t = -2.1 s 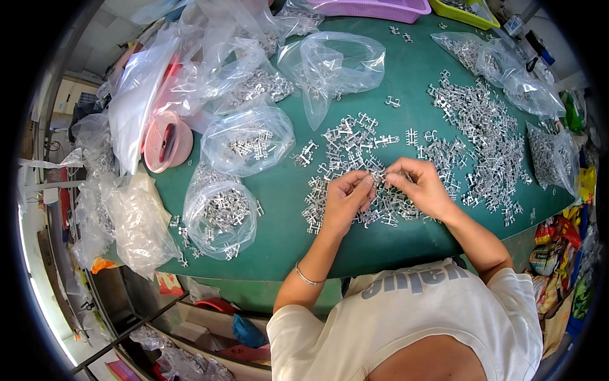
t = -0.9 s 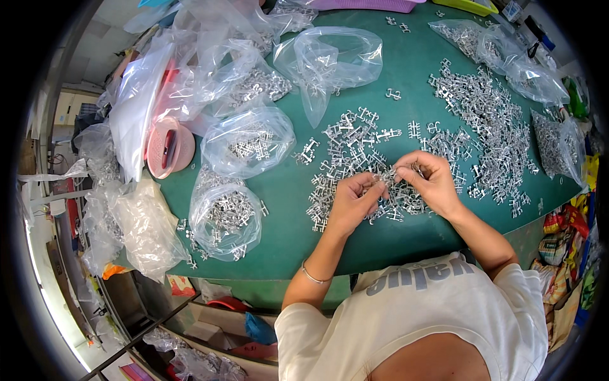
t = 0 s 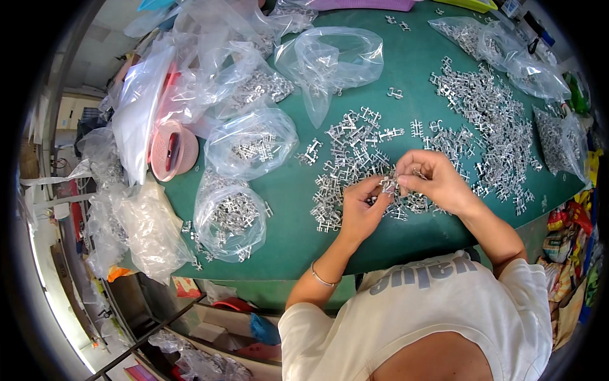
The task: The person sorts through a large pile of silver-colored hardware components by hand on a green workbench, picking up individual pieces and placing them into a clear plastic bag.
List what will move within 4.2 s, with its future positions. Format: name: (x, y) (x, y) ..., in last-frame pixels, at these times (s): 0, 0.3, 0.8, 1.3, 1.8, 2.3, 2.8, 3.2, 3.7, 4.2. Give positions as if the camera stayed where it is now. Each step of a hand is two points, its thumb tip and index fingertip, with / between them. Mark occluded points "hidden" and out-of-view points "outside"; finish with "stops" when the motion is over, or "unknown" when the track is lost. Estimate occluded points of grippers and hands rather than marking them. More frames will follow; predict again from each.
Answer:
silver metal clasp: (389, 185) (388, 177) (387, 175) (387, 178) (401, 188) (424, 216) (425, 235) (422, 235) (419, 233) (421, 239)
left hand: (387, 190)/(390, 180) (378, 180)/(377, 167) (376, 178)/(381, 167) (376, 177)/(381, 164) (388, 191)/(386, 186) (409, 225)/(414, 222) (413, 240)/(413, 231) (411, 243)/(412, 242) (409, 243)/(407, 242) (411, 250)/(411, 249)
right hand: (399, 180)/(397, 178) (398, 178)/(400, 176) (397, 173)/(390, 172) (396, 183)/(392, 180) (410, 196)/(404, 179) (433, 216)/(428, 208) (438, 231)/(436, 227) (427, 245)/(418, 231) (419, 239)/(419, 231) (423, 243)/(419, 235)

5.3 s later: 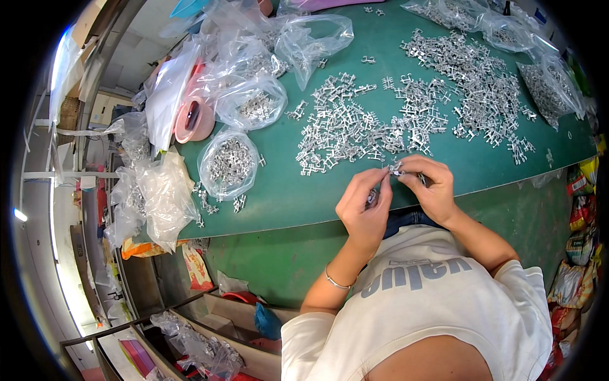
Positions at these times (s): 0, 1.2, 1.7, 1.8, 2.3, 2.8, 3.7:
silver metal clasp: (395, 169) (398, 167) (395, 165) (397, 163) (401, 153) (404, 133) (401, 119)
left hand: (384, 175)/(383, 167) (383, 167)/(384, 162) (383, 162)/(383, 157) (383, 161)/(383, 155) (399, 164)/(391, 148) (396, 142)/(393, 133) (391, 124)/(389, 115)
right hand: (400, 178)/(400, 171) (408, 168)/(405, 164) (410, 169)/(406, 163) (412, 169)/(407, 162) (408, 149)/(410, 143) (409, 131)/(403, 148) (407, 118)/(402, 124)

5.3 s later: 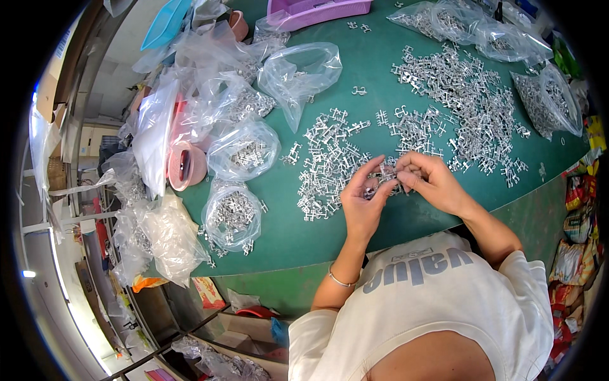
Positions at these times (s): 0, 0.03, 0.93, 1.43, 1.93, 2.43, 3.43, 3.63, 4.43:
left hand: (393, 180)/(380, 156) (394, 180)/(381, 156) (393, 189)/(385, 161) (392, 193)/(390, 165) (392, 192)/(387, 167) (395, 189)/(389, 168) (386, 188)/(380, 166) (384, 188)/(380, 167) (378, 181)/(372, 171)
right hand: (400, 173)/(397, 174) (400, 175)/(398, 174) (399, 182)/(399, 176) (400, 184)/(404, 181) (402, 183)/(405, 185) (401, 180)/(403, 186) (395, 185)/(400, 195) (392, 192)/(398, 183) (390, 179)/(390, 175)

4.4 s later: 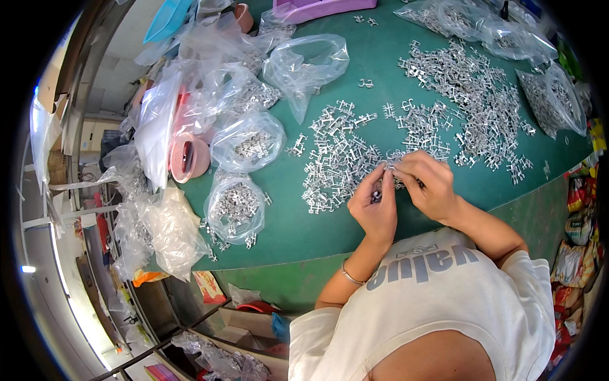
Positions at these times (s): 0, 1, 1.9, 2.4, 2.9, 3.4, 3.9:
silver metal clasp: (390, 167) (393, 170) (403, 144) (338, 60) hidden hidden hidden
left hand: (385, 174)/(379, 164) (389, 176)/(386, 161) (374, 167)/(375, 158) (369, 172)/(367, 162) (361, 171)/(358, 156) (386, 152)/(386, 137) (376, 134)/(388, 125)
right hand: (398, 171)/(397, 167) (400, 164)/(402, 184) (407, 145)/(408, 159) (345, 66)/(354, 78) (443, 104)/(435, 107) (447, 150)/(435, 138) (449, 134)/(449, 127)

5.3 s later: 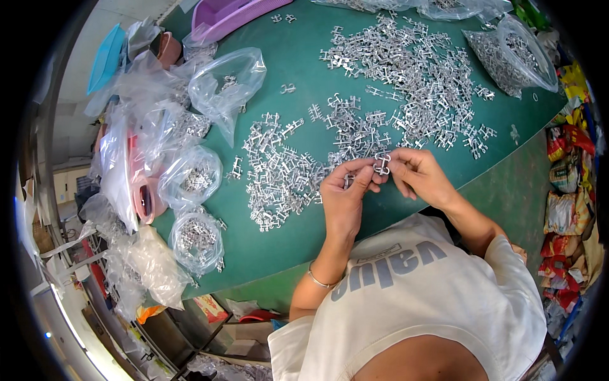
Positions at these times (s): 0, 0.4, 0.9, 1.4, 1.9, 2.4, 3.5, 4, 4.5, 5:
silver metal clasp: (382, 164) (384, 174) (388, 186) (392, 199) (368, 207) (352, 227) (361, 248) (363, 247) (365, 239) (364, 235)
left hand: (368, 167)/(372, 160) (372, 182)/(373, 173) (372, 188)/(378, 188) (374, 203)/(379, 198) (356, 219)/(360, 214) (335, 240)/(342, 233) (347, 253)/(355, 253) (358, 254)/(355, 248) (360, 249)/(357, 249) (361, 245)/(363, 246)
right hand: (392, 158)/(383, 165) (390, 167)/(387, 179) (395, 181)/(400, 201) (394, 183)/(388, 192) (372, 192)/(368, 200) (355, 221)/(346, 225) (360, 256)/(358, 243) (361, 242)/(368, 244) (361, 228)/(373, 242) (360, 223)/(370, 240)

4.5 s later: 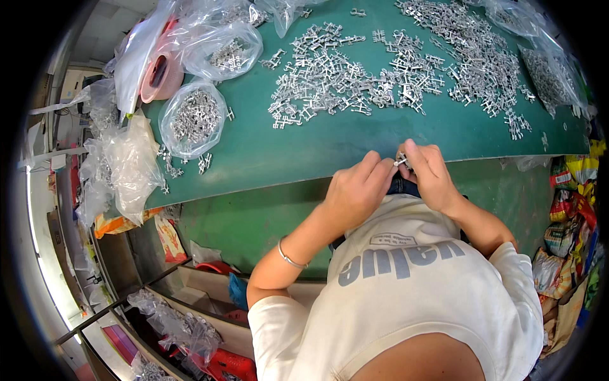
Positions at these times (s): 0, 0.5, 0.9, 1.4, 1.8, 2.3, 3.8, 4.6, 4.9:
silver metal clasp: (402, 160) (401, 156) (395, 152) (397, 145) (397, 145) (392, 141) (398, 141) (396, 149) (393, 149)
left hand: (391, 173)/(388, 170) (392, 169)/(395, 169) (387, 165)/(391, 164) (388, 155)/(386, 156) (385, 147)/(387, 166) (383, 140)/(391, 156) (383, 158)/(387, 144) (378, 157)/(382, 153) (376, 155)/(385, 163)
right hand: (405, 138)/(406, 172) (406, 132)/(403, 167) (400, 129)/(396, 161) (399, 126)/(386, 142) (399, 119)/(394, 149) (397, 124)/(393, 154) (401, 123)/(412, 156) (401, 133)/(389, 139) (404, 137)/(391, 141)

